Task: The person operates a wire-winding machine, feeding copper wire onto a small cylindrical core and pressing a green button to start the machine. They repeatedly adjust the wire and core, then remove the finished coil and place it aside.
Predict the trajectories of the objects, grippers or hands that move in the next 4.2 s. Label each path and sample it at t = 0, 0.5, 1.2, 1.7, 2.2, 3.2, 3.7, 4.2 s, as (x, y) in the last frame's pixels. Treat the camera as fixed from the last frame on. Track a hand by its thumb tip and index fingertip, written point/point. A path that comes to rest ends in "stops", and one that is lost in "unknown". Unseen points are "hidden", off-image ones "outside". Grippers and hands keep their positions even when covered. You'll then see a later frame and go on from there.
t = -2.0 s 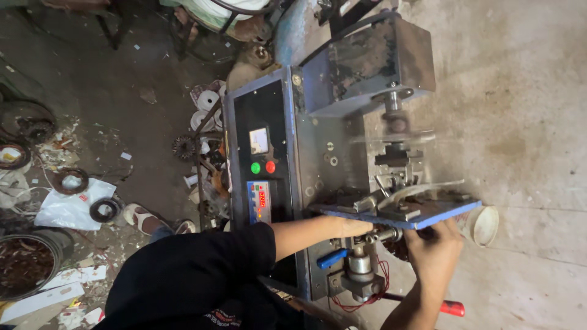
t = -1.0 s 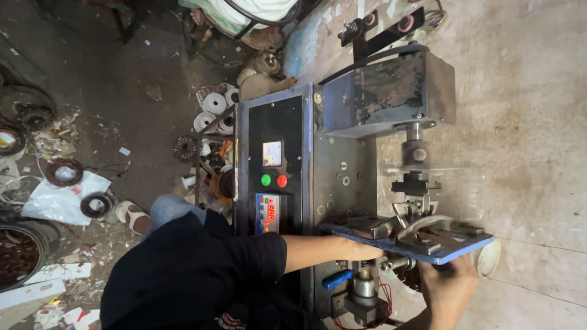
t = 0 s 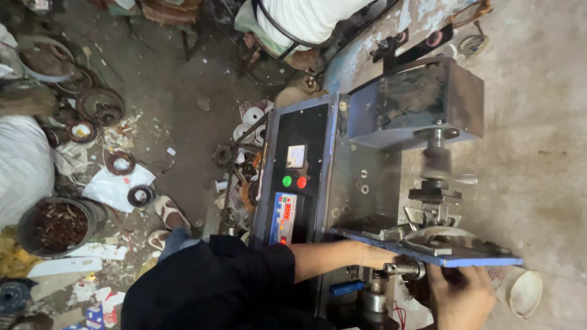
left hand: (417, 252)/(418, 253) (411, 252)/(420, 251) (414, 252)/(422, 253) (415, 254)/(424, 255) (403, 257)/(419, 255) (399, 248)/(411, 248) (403, 246)/(418, 249) (403, 253)/(417, 254)
right hand: (434, 258)/(450, 250) (440, 262)/(455, 250) (433, 264)/(449, 253) (438, 263)/(456, 249) (443, 257)/(458, 245) (448, 261)/(460, 248) (443, 261)/(455, 244) (437, 265)/(450, 251)

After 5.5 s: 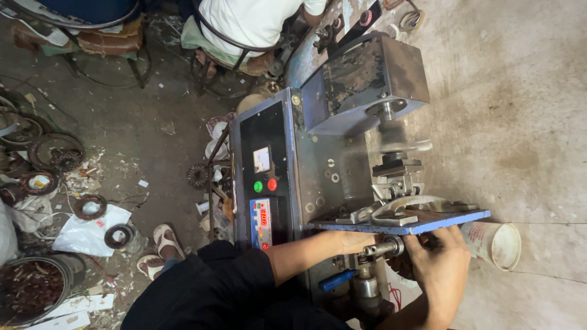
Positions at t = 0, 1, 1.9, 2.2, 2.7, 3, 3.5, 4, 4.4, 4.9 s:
copper-wound stator core with shaft: (405, 250) (405, 248) (418, 249) (429, 239) (430, 240) (426, 242) (425, 244) (416, 247) (419, 249) (411, 256)
perforated L-shaped metal winding arm: hidden hidden (382, 153) (382, 153) (376, 156) (394, 145) (388, 155) stops
left hand: (379, 228)/(396, 228) (383, 230)/(397, 232) (375, 248)/(385, 258) (347, 234)/(354, 232) (369, 155)/(377, 152) (387, 173)/(394, 123) (361, 257)/(375, 234) (388, 257)/(389, 226) (406, 268)/(405, 227) (388, 275)/(398, 235)
right hand: (409, 232)/(419, 217) (409, 232)/(420, 217) (421, 233)/(430, 215) (421, 229)/(431, 213) (423, 231)/(431, 215) (419, 232)/(429, 215) (426, 231)/(432, 214) (424, 234)/(431, 222) (418, 238)/(432, 226) (408, 257)/(443, 254)

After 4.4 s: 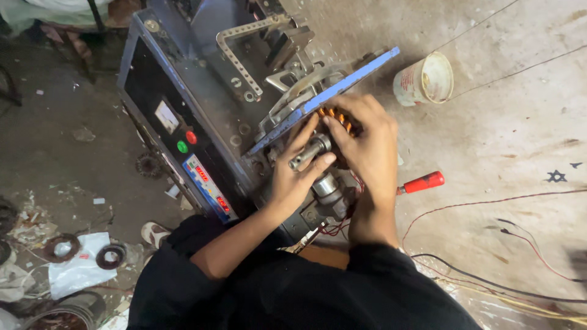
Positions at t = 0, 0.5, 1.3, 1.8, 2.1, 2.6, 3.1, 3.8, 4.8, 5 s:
copper-wound stator core with shaft: (336, 133) (337, 143) (346, 136) (341, 136) (338, 133) (336, 132) (345, 126) (345, 125) (348, 135) (347, 134)
left hand: (332, 159)/(315, 118) (327, 173)/(315, 130) (311, 122)/(324, 116) (318, 118)/(327, 111) (318, 113)/(327, 109) (308, 113)/(318, 111) (201, 152)/(187, 139) (196, 148)/(204, 148) (319, 136)/(323, 120) (316, 139)/(324, 121)
right hand: (329, 123)/(334, 101) (334, 146)/(363, 123) (344, 125)/(349, 113) (330, 122)/(331, 110) (323, 118)/(323, 106) (325, 107)/(331, 99) (336, 114)/(335, 95) stops

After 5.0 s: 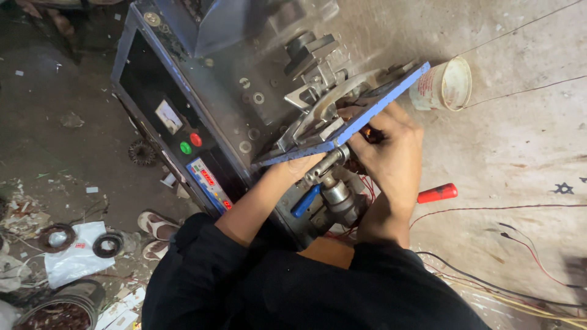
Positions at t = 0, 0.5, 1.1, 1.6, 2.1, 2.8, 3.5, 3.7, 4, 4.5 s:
copper-wound stator core with shaft: (358, 143) (353, 143) (346, 150) (347, 145) (348, 144) (357, 146) (356, 146) (354, 144) (351, 145) (357, 141)
left hand: (322, 143)/(330, 122) (331, 138)/(340, 122) (320, 130)/(336, 112) (328, 124)/(340, 120) (317, 131)/(337, 115) (315, 131)/(327, 120) (319, 135)/(329, 125) (306, 122)/(327, 120) (307, 141)/(327, 116) (321, 142)/(326, 120)
right hand: (349, 129)/(346, 110) (341, 128)/(340, 108) (333, 134)/(331, 113) (334, 133)/(339, 114) (337, 129)/(341, 109) (348, 134)/(347, 114) (347, 131)/(344, 110) (345, 131)/(342, 109) (339, 130)/(340, 110) (344, 131)/(344, 111)

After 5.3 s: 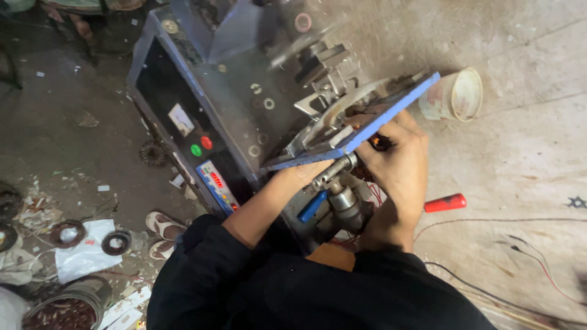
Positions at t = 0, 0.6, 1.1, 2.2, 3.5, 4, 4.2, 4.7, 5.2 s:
left hand: (330, 137)/(340, 127) (321, 145)/(344, 125) (328, 134)/(346, 126) (327, 150)/(339, 128) (317, 146)/(339, 126) (323, 141)/(335, 122) (323, 141)/(339, 122) (322, 140)/(338, 123) (327, 149)/(339, 129)
right hand: (357, 139)/(356, 119) (345, 137)/(348, 117) (356, 141)/(354, 122) (357, 143)/(354, 123) (351, 142)/(350, 121) (348, 140)/(345, 121) (346, 141)/(346, 120) (357, 142)/(354, 124) (353, 145)/(350, 123)

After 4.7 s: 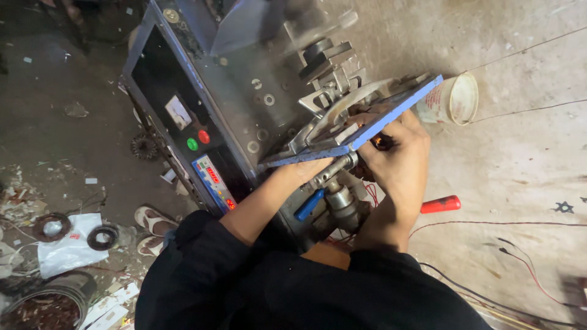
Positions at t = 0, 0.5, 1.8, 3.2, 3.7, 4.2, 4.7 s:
perforated L-shaped metal winding arm: hidden hidden (335, 41) hidden (370, 58) (377, 71) (377, 71)
left hand: (322, 135)/(338, 119) (327, 144)/(339, 124) (310, 25)/(313, 12) unknown
right hand: (360, 135)/(358, 117) (356, 138)/(354, 116) (364, 136)/(364, 118) (358, 130)/(362, 119) (355, 125)/(359, 111) (354, 131)/(361, 116) (361, 149)/(380, 119)

